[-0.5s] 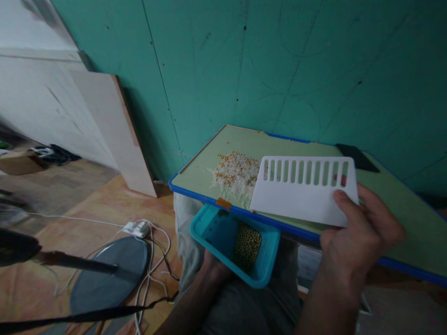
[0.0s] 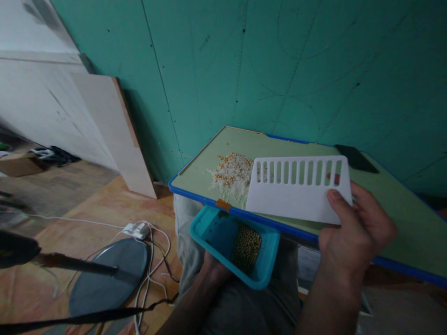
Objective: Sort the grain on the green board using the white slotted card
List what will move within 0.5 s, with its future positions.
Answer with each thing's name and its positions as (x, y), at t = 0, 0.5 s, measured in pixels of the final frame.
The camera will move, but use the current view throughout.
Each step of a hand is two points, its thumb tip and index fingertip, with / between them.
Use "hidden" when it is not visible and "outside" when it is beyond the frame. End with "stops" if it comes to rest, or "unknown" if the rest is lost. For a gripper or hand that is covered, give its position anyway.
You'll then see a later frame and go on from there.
right hand: (326, 185)/(342, 179) (321, 185)/(333, 178)

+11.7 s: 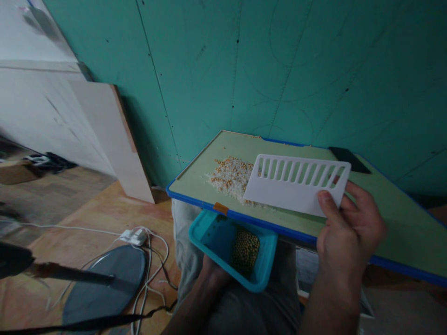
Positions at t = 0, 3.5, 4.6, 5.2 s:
white slotted card: (298, 184) (303, 192) (293, 185) (293, 189)
right hand: (314, 189)/(333, 181) (326, 189)/(346, 184) (312, 188)/(326, 181) (312, 189)/(328, 181)

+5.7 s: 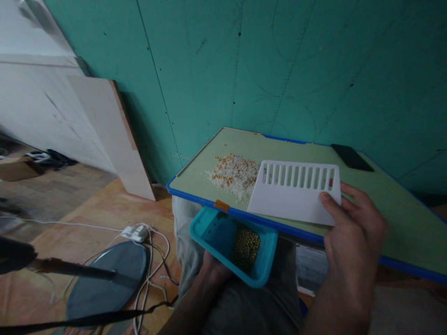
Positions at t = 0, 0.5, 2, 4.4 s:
white slotted card: (296, 191) (310, 195) (298, 186) (299, 176)
left hand: (224, 216)/(234, 229) (220, 217)/(237, 218) (223, 217)/(244, 216) unknown
right hand: (316, 189)/(328, 184) (334, 192)/(343, 190) (312, 195)/(333, 192) (316, 184)/(330, 179)

